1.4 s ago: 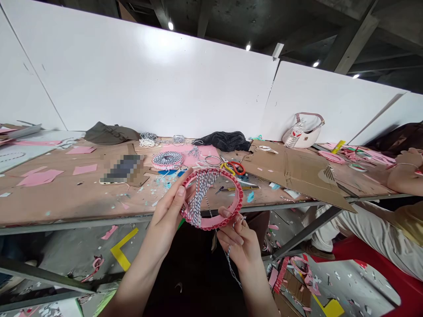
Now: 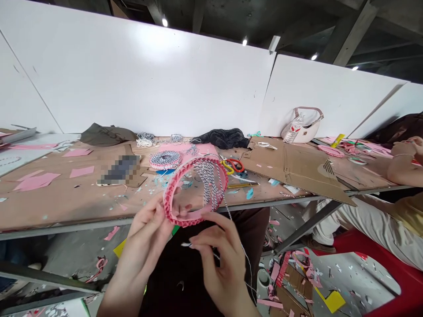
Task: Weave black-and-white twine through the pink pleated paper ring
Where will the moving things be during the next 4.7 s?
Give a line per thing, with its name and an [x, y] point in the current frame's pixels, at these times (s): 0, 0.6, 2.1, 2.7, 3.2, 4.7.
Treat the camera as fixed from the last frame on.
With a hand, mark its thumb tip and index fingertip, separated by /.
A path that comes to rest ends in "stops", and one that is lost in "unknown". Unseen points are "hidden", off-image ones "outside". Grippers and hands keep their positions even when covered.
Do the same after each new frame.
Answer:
pink pleated paper ring: [195, 191] [191, 190] [193, 189] [197, 191] [196, 191] [196, 200]
black-and-white twine: [233, 225] [226, 238] [220, 230] [223, 223] [226, 214] [210, 224]
left hand: [167, 202]/[175, 190] [160, 195]/[162, 180] [166, 198]/[171, 191] [168, 204]/[178, 198] [165, 205]/[176, 200] [196, 232]/[199, 221]
right hand: [205, 240]/[193, 243] [225, 221]/[219, 222] [207, 223]/[203, 229] [211, 220]/[206, 221] [217, 224]/[209, 222] [212, 231]/[206, 233]

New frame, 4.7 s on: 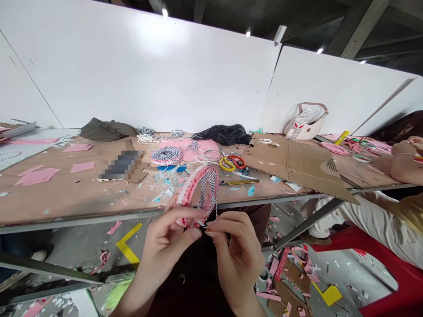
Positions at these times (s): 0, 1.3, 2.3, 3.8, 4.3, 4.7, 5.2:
pink pleated paper ring: [197, 195] [192, 192] [184, 194] [188, 196] [192, 205] [195, 229] [192, 214]
black-and-white twine: [211, 220] [202, 233] [213, 237] [221, 224] [210, 216] [215, 231] [220, 224]
left hand: [197, 228]/[201, 217] [185, 220]/[189, 233] [144, 205]/[145, 189] [156, 216]/[160, 202] [174, 265]/[172, 261] outside/[168, 292] [154, 269]/[153, 263]
right hand: [214, 227]/[208, 230] [211, 239]/[204, 235] [209, 237]/[203, 234] [214, 232]/[204, 223] [206, 219]/[209, 225] [212, 234]/[204, 224] [212, 222]/[207, 218]

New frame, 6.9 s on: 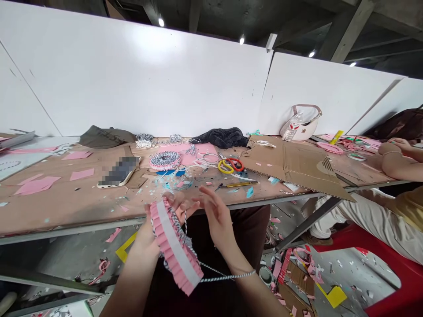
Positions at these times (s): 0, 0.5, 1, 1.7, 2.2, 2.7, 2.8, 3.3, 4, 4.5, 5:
pink pleated paper ring: hidden hidden [191, 249] [199, 192] [164, 186] [150, 189] [172, 189] [190, 208] [177, 198] [166, 199] [144, 200]
black-and-white twine: [218, 277] [220, 281] [223, 286] [233, 238] [218, 237] [206, 244] [205, 246] [214, 255] [236, 177] [247, 182] [230, 243]
right hand: [207, 201]/[200, 189] [219, 223]/[208, 232] [183, 221]/[180, 225] [217, 176]/[224, 184] [275, 143]/[278, 154] [291, 138]/[293, 139] [243, 157]/[241, 154] [201, 185]/[194, 186] [283, 173]/[281, 175] [297, 159]/[294, 164] [254, 202]/[249, 194]

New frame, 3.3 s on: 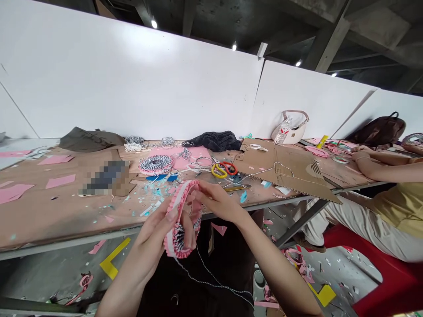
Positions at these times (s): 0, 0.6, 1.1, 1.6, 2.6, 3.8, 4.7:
pink pleated paper ring: [183, 218] [168, 209] [157, 210] [131, 213] [182, 218] [201, 232] [194, 227]
black-and-white twine: [208, 269] [231, 182] [242, 187] [225, 254] [220, 250] [223, 241] [222, 246]
left hand: [181, 207]/[191, 194] [157, 217]/[160, 217] [148, 218]/[154, 221] [124, 229]/[124, 221] [161, 239]/[165, 246] [207, 248]/[215, 251] [213, 252]/[216, 241]
right hand: [195, 192]/[188, 194] [276, 178]/[275, 180] [289, 164]/[286, 168] [249, 209]/[244, 200] [226, 219]/[226, 199] [220, 225]/[212, 229] [223, 231]/[223, 234]

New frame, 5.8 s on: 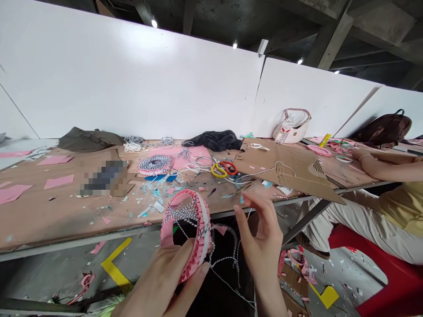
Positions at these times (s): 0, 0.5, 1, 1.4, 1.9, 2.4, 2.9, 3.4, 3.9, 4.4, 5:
pink pleated paper ring: [186, 233] [185, 235] [189, 230] [180, 227] [180, 228] [181, 229] [185, 230] [177, 229] [174, 221] [195, 233] [192, 230]
black-and-white twine: [228, 258] [219, 261] [202, 281] [182, 285] [176, 276] [174, 277] [186, 291] [194, 292] [199, 292] [207, 276] [214, 268]
left hand: [200, 267]/[204, 248] [195, 268]/[202, 253] [188, 270]/[201, 248] [176, 269]/[191, 269] [171, 269]/[191, 240] [170, 278]/[189, 267] [151, 249]/[155, 269] [142, 230]/[131, 241] [152, 216]/[140, 225] [193, 270]/[198, 278] [198, 270]/[217, 254]
right hand: [239, 216]/[238, 207] [213, 238]/[209, 240] [197, 292]/[190, 290] [182, 266]/[187, 260] [186, 258]/[179, 256] [189, 258]/[181, 259] [215, 232]/[209, 225] [222, 215]/[215, 207] [210, 221]/[209, 213] [212, 235]/[210, 226] [216, 233]/[214, 241]

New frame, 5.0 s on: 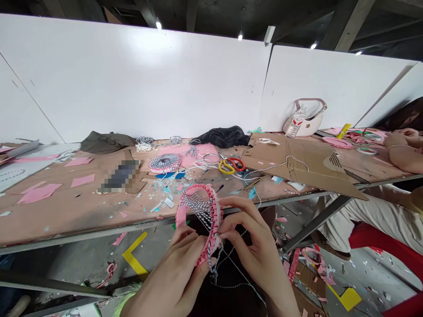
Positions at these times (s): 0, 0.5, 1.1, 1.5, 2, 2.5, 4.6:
pink pleated paper ring: [199, 224] [200, 225] [203, 228] [206, 232] [205, 236] [208, 235] [204, 240]
black-and-white twine: [221, 260] [220, 260] [221, 262] [220, 282] [217, 282] [217, 283] [227, 279]
left hand: [207, 262]/[225, 246] [208, 264]/[220, 258] [205, 264]/[217, 249] [193, 265]/[207, 271] [190, 270]/[200, 284] unknown
right hand: [223, 227]/[220, 234] [225, 223]/[221, 231] [227, 223]/[225, 225] [225, 222]/[220, 221] [219, 222]/[217, 225] [221, 225]/[222, 230] [227, 215]/[228, 212]

